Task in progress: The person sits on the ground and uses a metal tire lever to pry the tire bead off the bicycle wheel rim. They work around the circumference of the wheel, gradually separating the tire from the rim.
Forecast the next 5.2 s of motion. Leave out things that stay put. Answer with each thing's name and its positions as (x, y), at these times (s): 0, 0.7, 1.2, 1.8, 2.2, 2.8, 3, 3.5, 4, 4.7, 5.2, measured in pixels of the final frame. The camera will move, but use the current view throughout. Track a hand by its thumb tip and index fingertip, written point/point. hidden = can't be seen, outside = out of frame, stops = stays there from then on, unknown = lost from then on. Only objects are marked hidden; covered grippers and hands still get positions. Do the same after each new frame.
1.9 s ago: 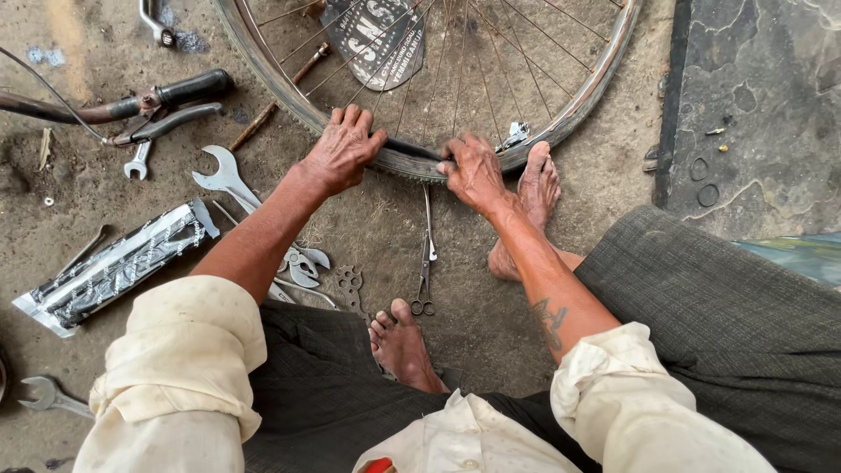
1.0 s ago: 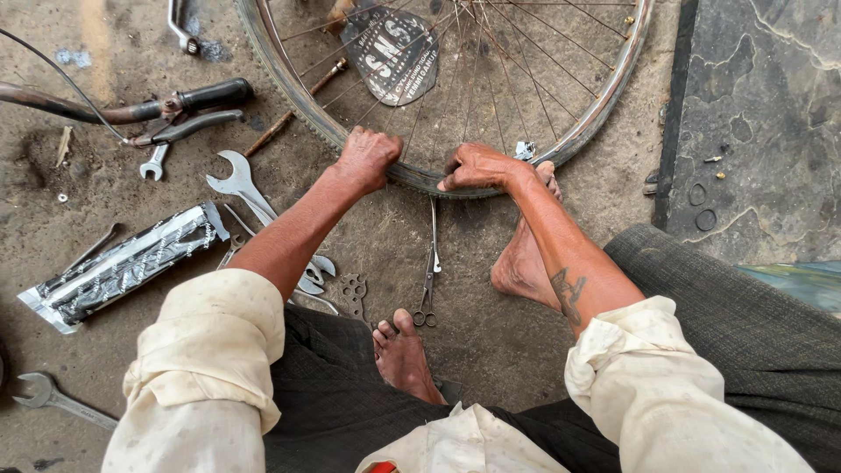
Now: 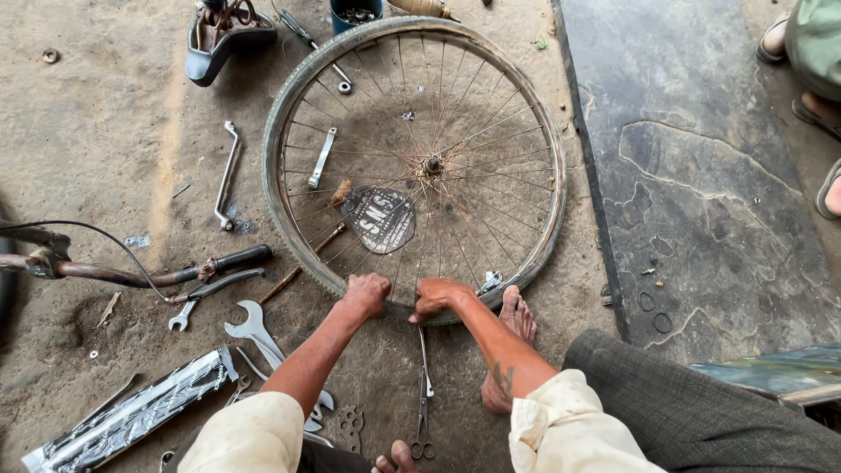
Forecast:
bicycle wheel with tire: (423, 167) (424, 166) (422, 180) (411, 222) (413, 241) (409, 251) (409, 251) (410, 261) (412, 259) (412, 251) (414, 239)
metal tire lever: (426, 361) (426, 361) (426, 361) (426, 361) (418, 364) (450, 323) (472, 285) (477, 262) (478, 284) (479, 316) (473, 329)
left hand: (385, 312)/(380, 303) (375, 316)/(388, 293) (407, 312)/(395, 300) (404, 308)/(400, 304) (401, 309)/(404, 310) (394, 314)/(402, 308) (394, 316)/(402, 310) (412, 321)/(406, 305) (410, 319)/(403, 298) (414, 326)/(405, 303) (429, 322)/(429, 304)
right hand: (414, 321)/(426, 313) (414, 317)/(427, 308) (412, 312)/(420, 301) (427, 330)/(415, 309) (417, 375)/(431, 358) (471, 332)/(459, 322) (500, 276)/(487, 278) (481, 276)/(491, 270) (491, 324)/(492, 303) (468, 329)/(498, 299) (466, 335)/(479, 305)

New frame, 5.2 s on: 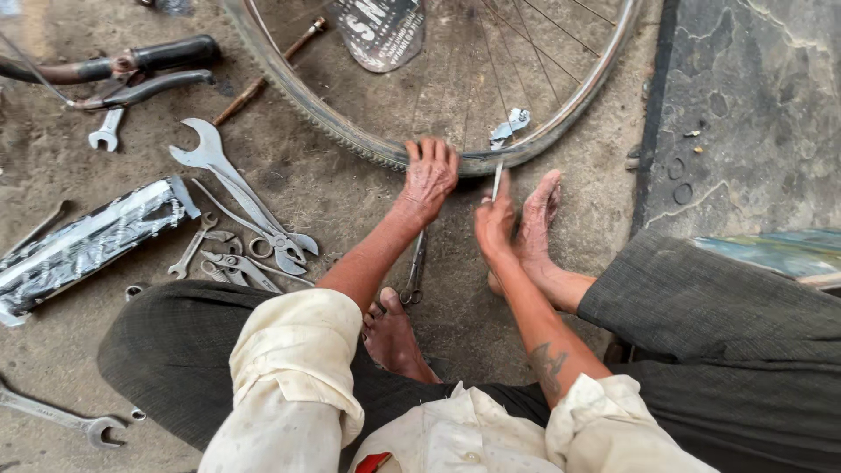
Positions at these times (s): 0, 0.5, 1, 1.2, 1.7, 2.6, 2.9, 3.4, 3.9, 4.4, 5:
bicycle wheel with tire: (434, 55) (426, 31) outside outside outside (429, 45) (423, 66) (432, 80) (430, 87) (436, 86) (444, 63)
metal tire lever: (497, 181) (456, 225) (456, 225) (456, 225) (456, 225) (456, 225) (444, 225) (480, 146) (459, 156) (467, 171) (506, 174)
left hand: (441, 170)/(444, 147) (436, 174)/(443, 143) (433, 164)/(432, 140) (430, 169)/(425, 142) (439, 174)/(425, 148) (449, 157)/(436, 158) (450, 158)/(441, 155) (449, 158)/(443, 157) (448, 157)/(440, 158) (445, 166)/(445, 165) (467, 150)/(485, 134)
right hand: (486, 188)/(508, 153) (473, 186)/(473, 152) (456, 174)/(459, 150) (454, 169)/(456, 159) (449, 155)/(454, 150) (468, 178)/(466, 166) (452, 237)/(456, 229) (504, 127)/(510, 134) (484, 145)/(489, 149) (460, 195)/(475, 151) (507, 175)/(552, 150)

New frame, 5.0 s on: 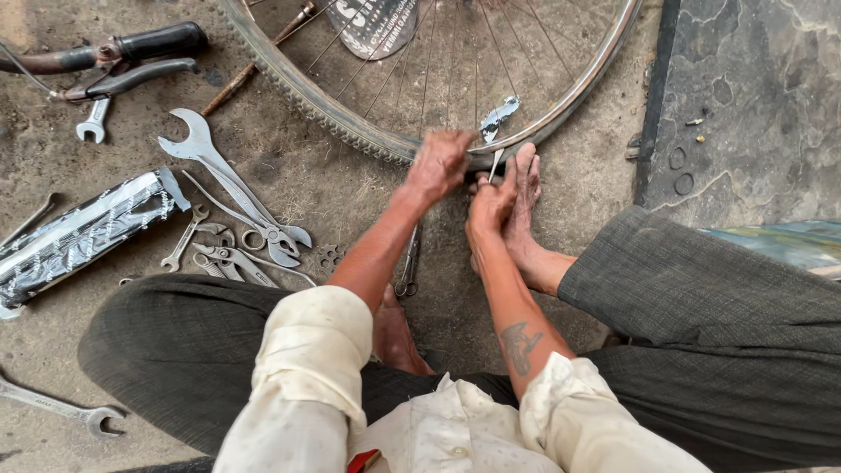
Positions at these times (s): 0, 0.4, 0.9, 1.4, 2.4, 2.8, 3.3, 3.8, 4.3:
bicycle wheel with tire: (431, 53) (429, 49) (430, 54) (426, 67) (427, 73) (428, 72) (437, 50) (439, 20) (422, 49)
metal tire lever: (494, 166) (499, 160) (476, 153) (461, 142) (460, 166) (453, 164) (456, 173) (494, 160) (496, 154)
left hand: (456, 142)/(474, 125) (415, 169)/(424, 128) (423, 161)/(424, 139) (427, 164)/(421, 146) (435, 173)/(428, 158) (435, 173)/(431, 158) (451, 161)/(447, 155) (412, 161)/(417, 137) (420, 168)/(416, 147)
right hand: (495, 167)/(541, 141) (495, 161)/(544, 136) (470, 158)/(478, 134) (481, 128)/(460, 135) (450, 191)/(456, 165) (458, 196)/(459, 156) (461, 191)/(460, 144) (490, 161)/(528, 134) (460, 166)/(519, 138)

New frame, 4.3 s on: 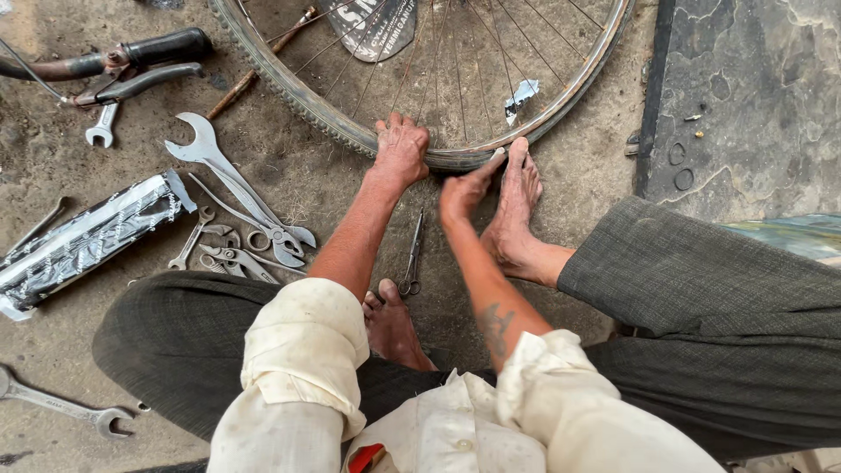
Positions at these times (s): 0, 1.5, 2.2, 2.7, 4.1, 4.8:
bicycle wheel with tire: (423, 53) (427, 79) (412, 35) (421, 47) outside outside
metal tire lever: (498, 154) (429, 153) (474, 157) (475, 160) hidden hidden
left hand: (422, 169)/(418, 148) (409, 174)/(425, 142) (433, 177)/(435, 145) (320, 78)/(283, 61) (495, 155)/(480, 138) (409, 61)/(410, 45)
right hand: (462, 166)/(520, 137) (418, 200)/(438, 148) (450, 186)/(494, 142) (466, 198)/(494, 141) (433, 198)/(429, 181) (491, 144)/(489, 133)

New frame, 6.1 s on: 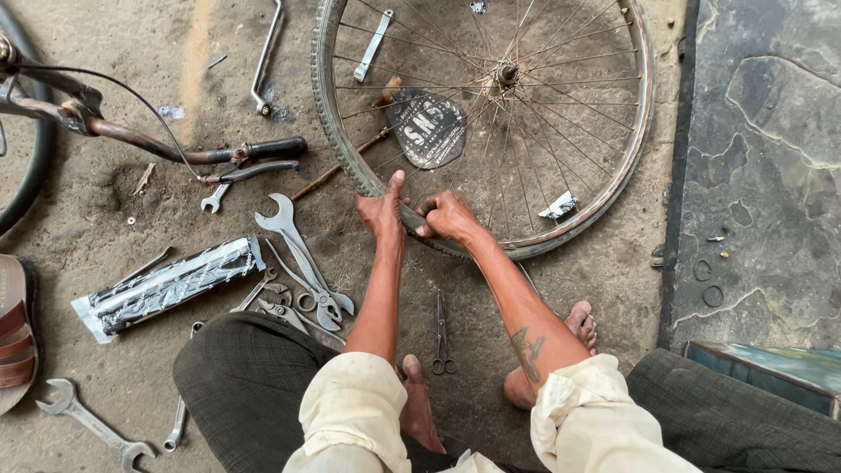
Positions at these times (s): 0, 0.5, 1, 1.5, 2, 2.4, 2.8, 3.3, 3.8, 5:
bicycle wheel with tire: (494, 89) (494, 85) (498, 104) (495, 135) (467, 145) (462, 145) (470, 159) (471, 114) (482, 103) (496, 56)
metal tire lever: (528, 279) (528, 279) (528, 279) (528, 279) (528, 279) (528, 279) (525, 276) (510, 281) (492, 239) (522, 215)
left hand: (401, 172)/(368, 182) (419, 187)/(390, 197) (357, 96)/(326, 105) (363, 142)/(364, 163) (351, 105)/(314, 114) (392, 168)/(379, 188) (359, 122)/(334, 112) (364, 99)/(319, 107) (359, 92)/(337, 114) (356, 103)/(352, 121)
right hand: (420, 233)/(418, 217) (458, 247)/(442, 221) (389, 174)/(389, 152) (401, 210)/(409, 200) (404, 222)/(401, 196) (406, 207)/(405, 186) (535, 296)/(537, 290) (535, 303)/(537, 289) (516, 251)/(507, 238) outside

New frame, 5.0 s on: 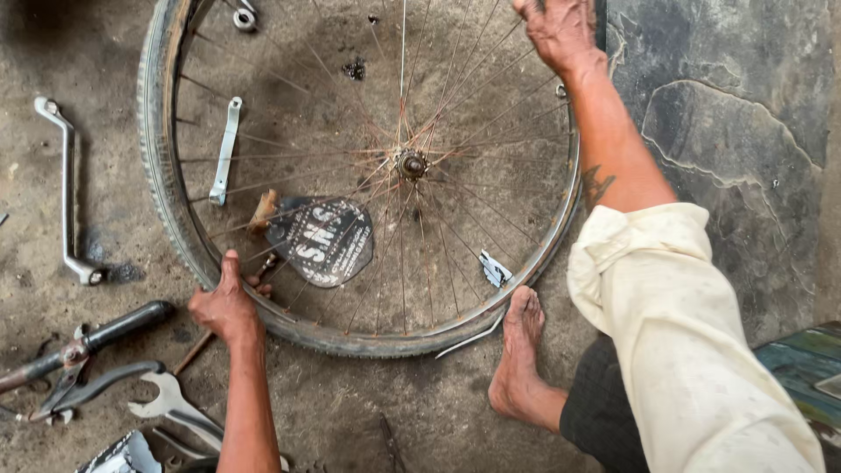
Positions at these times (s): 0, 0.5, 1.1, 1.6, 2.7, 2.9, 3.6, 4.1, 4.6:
right hand: outside outside (533, 13)/outside (528, 3)/outside (516, 3)/outside (523, 9)/outside (517, 12)/outside (518, 13)/outside outside

